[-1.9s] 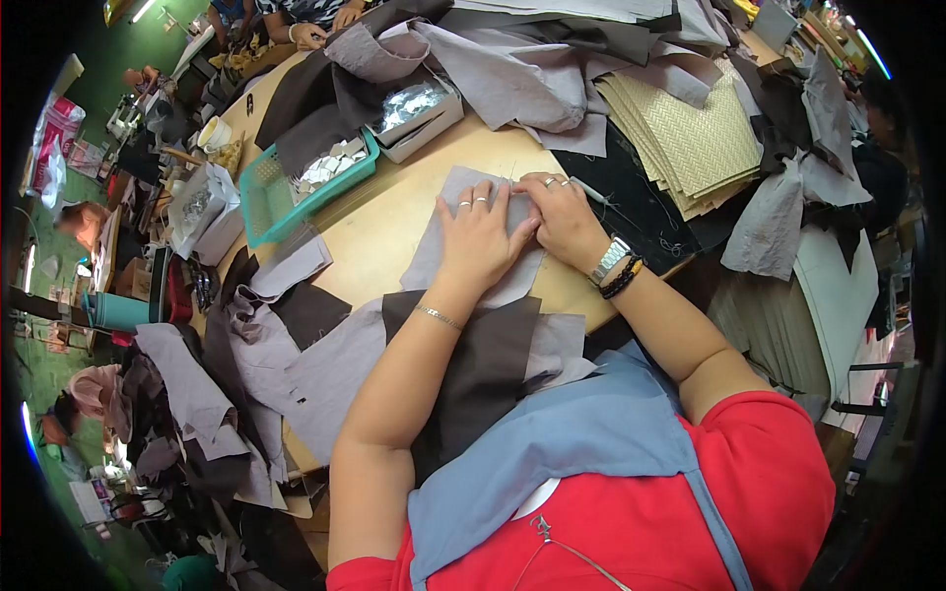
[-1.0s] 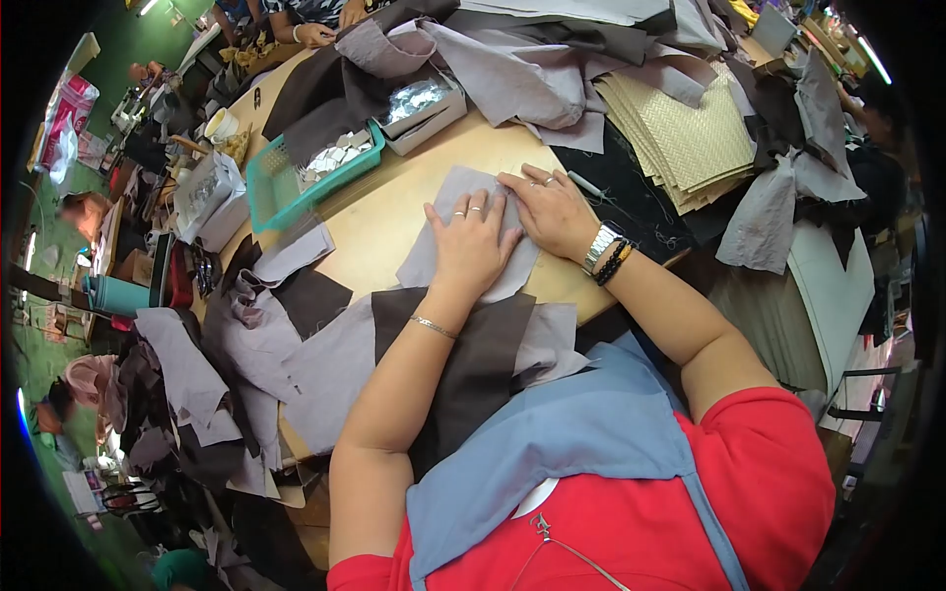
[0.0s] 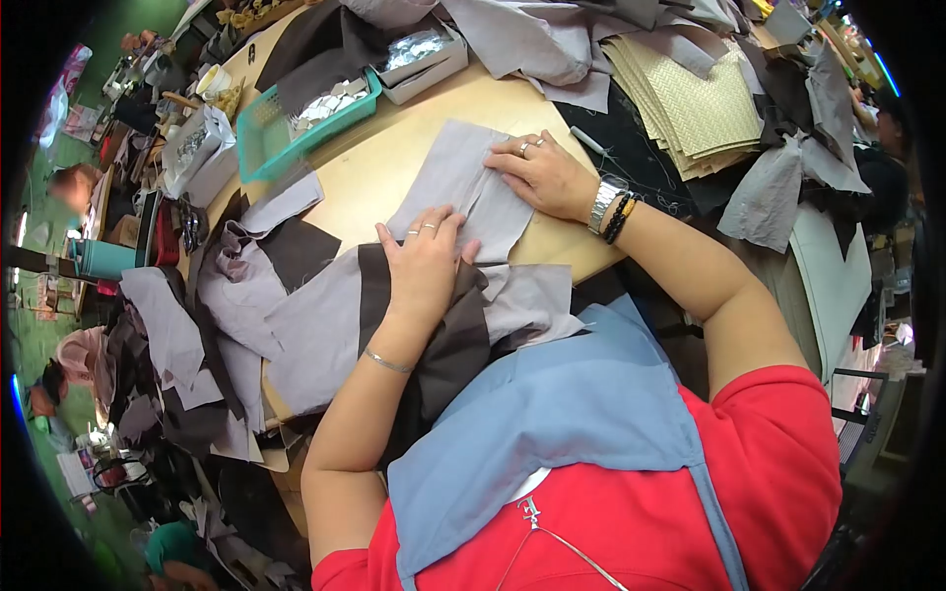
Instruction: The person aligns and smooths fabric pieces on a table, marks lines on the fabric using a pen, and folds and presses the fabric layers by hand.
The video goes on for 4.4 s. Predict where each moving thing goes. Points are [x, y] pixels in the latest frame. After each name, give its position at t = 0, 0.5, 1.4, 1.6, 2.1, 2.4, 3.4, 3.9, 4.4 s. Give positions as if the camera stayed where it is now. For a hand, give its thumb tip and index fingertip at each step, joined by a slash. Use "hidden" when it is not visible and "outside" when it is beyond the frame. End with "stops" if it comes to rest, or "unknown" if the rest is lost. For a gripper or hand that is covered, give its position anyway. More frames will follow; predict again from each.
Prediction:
left hand: [471, 245]/[457, 219] [478, 207]/[469, 194] [463, 237]/[459, 226] [460, 251]/[456, 237] [450, 260]/[451, 253] [443, 262]/[446, 249] [435, 284]/[431, 282] [438, 283]/[434, 278] [434, 212]/[399, 182]
right hand: [509, 179]/[493, 161] [505, 184]/[491, 171] [516, 194]/[484, 182] [511, 208]/[478, 195] [505, 236]/[470, 215] [511, 249]/[468, 221] [484, 263]/[449, 257] [532, 191]/[490, 169] [516, 162]/[514, 132]

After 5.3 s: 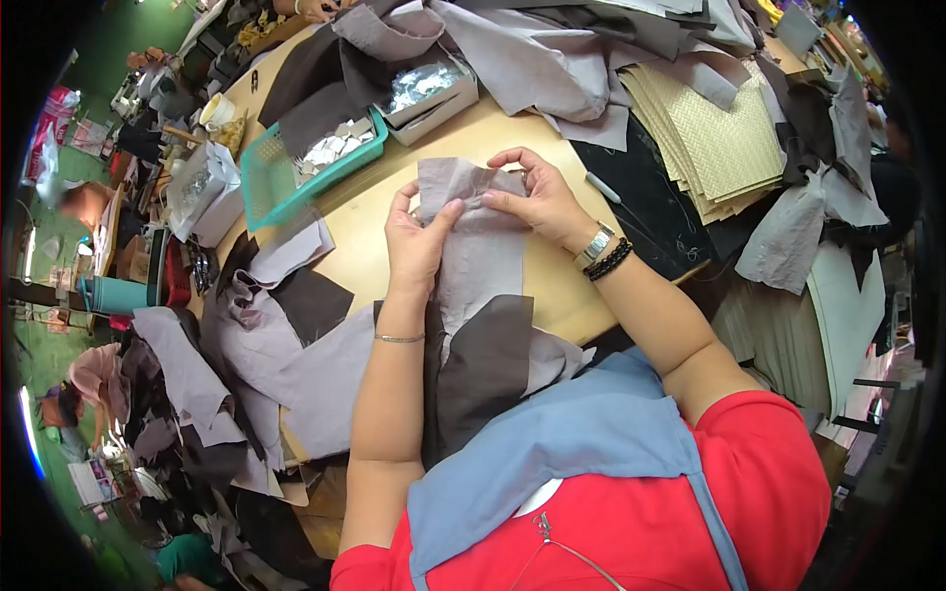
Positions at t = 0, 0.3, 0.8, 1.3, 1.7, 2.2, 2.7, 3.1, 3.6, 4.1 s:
left hand: [460, 202]/[436, 179] [466, 212]/[449, 186] [447, 199]/[425, 175] [455, 199]/[452, 184] [439, 188]/[442, 185] [467, 210]/[448, 184] [457, 214]/[441, 182] [458, 209]/[434, 191] [466, 218]/[443, 194] [470, 218]/[451, 196]
right hand: [487, 199]/[482, 164] [478, 201]/[475, 171] [497, 182]/[507, 165] [474, 207]/[463, 194] [479, 200]/[470, 202] [476, 202]/[478, 211] [478, 214]/[481, 199] [471, 225]/[479, 217] [477, 220]/[482, 211] [488, 212]/[488, 213]

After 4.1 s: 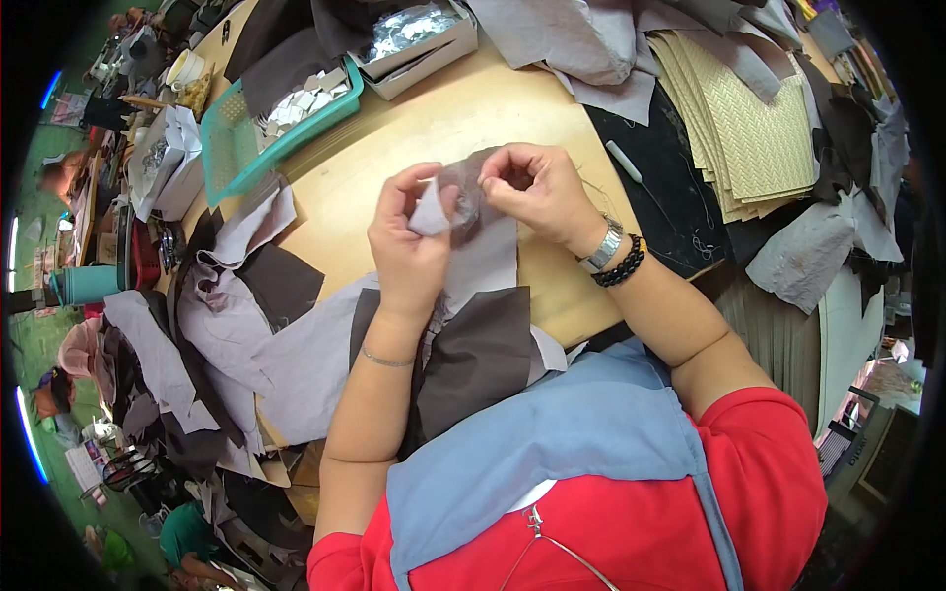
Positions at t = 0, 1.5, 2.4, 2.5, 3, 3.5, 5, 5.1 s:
sewn light gray and dark brown fabric piece: [466, 298] [470, 299] [468, 298] [468, 299] [467, 300] [466, 303] [449, 332] [441, 362]
left hand: [460, 196]/[438, 167] [472, 199]/[454, 180] [467, 199]/[447, 183] [468, 202]/[453, 186] [447, 191]/[431, 175] [475, 199]/[442, 159] [426, 280]/[350, 240] [414, 363]/[392, 300]
right hand: [482, 188]/[483, 188] [481, 195]/[479, 192] [482, 194]/[484, 191] [483, 194]/[485, 195] [492, 187]/[495, 184] [480, 187]/[468, 144] [503, 259]/[499, 249] [512, 318]/[505, 315]

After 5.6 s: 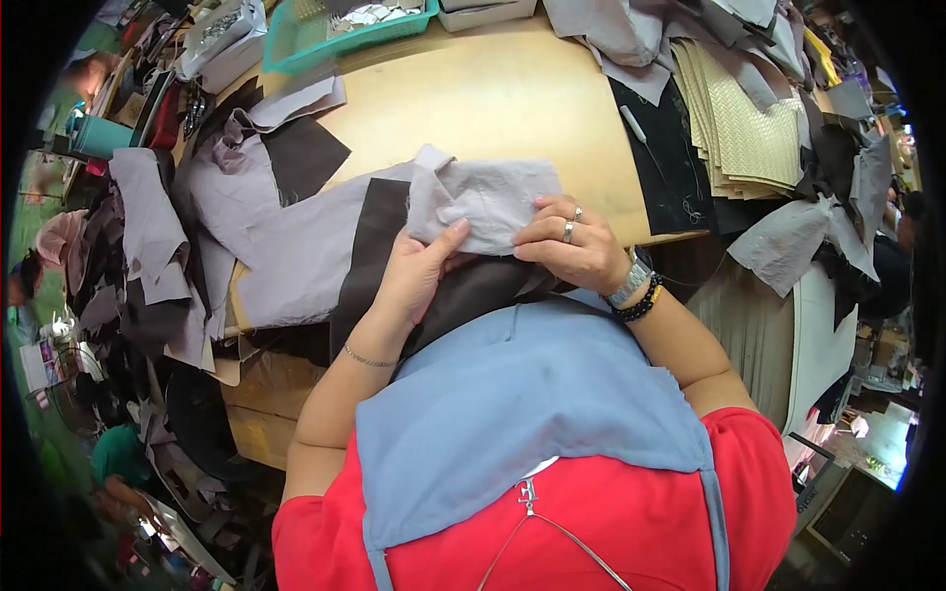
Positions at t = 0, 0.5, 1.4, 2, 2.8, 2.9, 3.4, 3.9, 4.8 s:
sewn light gray and dark brown fabric piece: [440, 273] [447, 253] [422, 183] [489, 141] [518, 118] [516, 116] [275, 144] [438, 207] [451, 185]
left hand: [463, 220]/[466, 207] [456, 171]/[462, 159] [415, 265]/[435, 203] outside [490, 136]/[492, 102] [471, 138]/[474, 104] [95, 129]/[97, 107] [409, 136]/[413, 136] [493, 223]/[494, 223]
right hand: [533, 251]/[526, 248] [537, 254]/[538, 230] [579, 190]/[578, 164] [647, 162]/[650, 122] [588, 202]/[592, 169] [594, 198]/[595, 168] [608, 134]/[591, 113] [554, 220]/[545, 176] [607, 133]/[597, 120]

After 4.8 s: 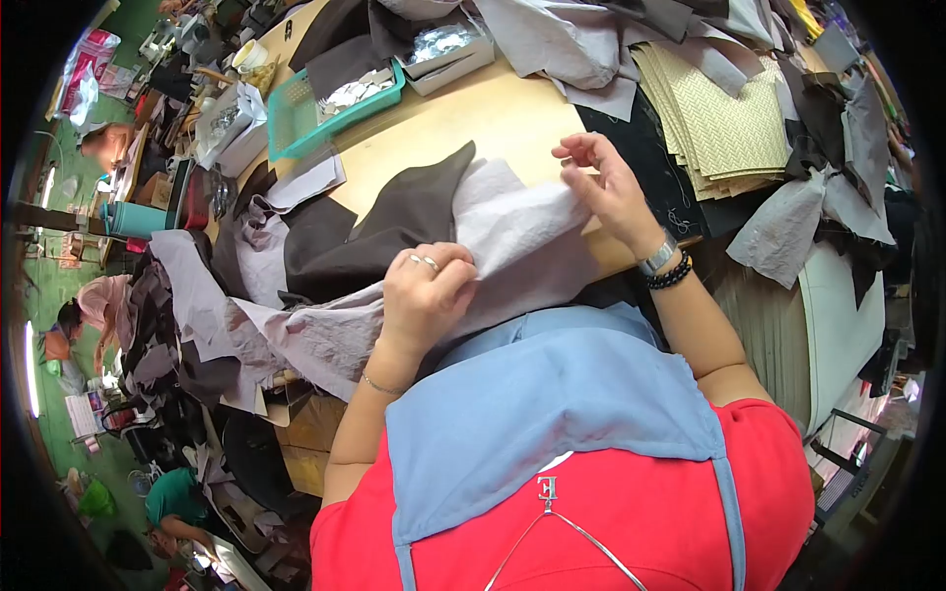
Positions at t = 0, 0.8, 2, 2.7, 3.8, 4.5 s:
sewn light gray and dark brown fabric piece: [429, 251] [444, 232] [450, 251] [473, 254] [469, 219] [467, 259]
left hand: [470, 277]/[466, 278] [322, 262]/[315, 256] [501, 332]/[486, 314] [492, 199]/[505, 182] [433, 157]/[424, 138] [508, 238]/[473, 182]
right hand: [559, 175]/[555, 159] [550, 154]/[540, 103] [524, 178]/[517, 181] [538, 188]/[538, 174] [541, 130]/[565, 95] [525, 290]/[511, 282]

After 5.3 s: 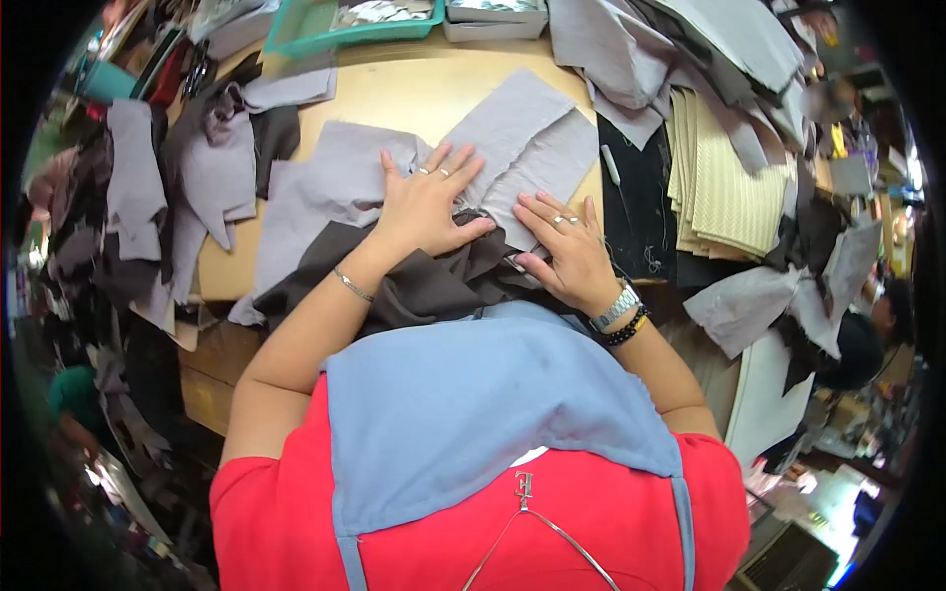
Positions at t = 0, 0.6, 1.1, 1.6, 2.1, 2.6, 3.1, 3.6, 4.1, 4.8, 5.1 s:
gray pen-like tool with metal tip: [612, 168] [612, 168] [575, 146] [579, 145] [566, 146] [557, 154] [605, 116] [622, 100] [619, 124] [587, 134] [607, 108]
left hand: [489, 225]/[476, 162] [502, 197]/[492, 148] [501, 205]/[497, 147] unknown
right hand: [516, 257]/[522, 211] [615, 192]/[618, 192] [533, 154]/[543, 141] [539, 152]/[551, 140] [530, 156]/[541, 142] [529, 155]/[534, 145] [573, 121]/[582, 117] [598, 102]/[605, 100] [578, 125]/[587, 121] [556, 136]/[563, 129] [575, 114]/[583, 109]

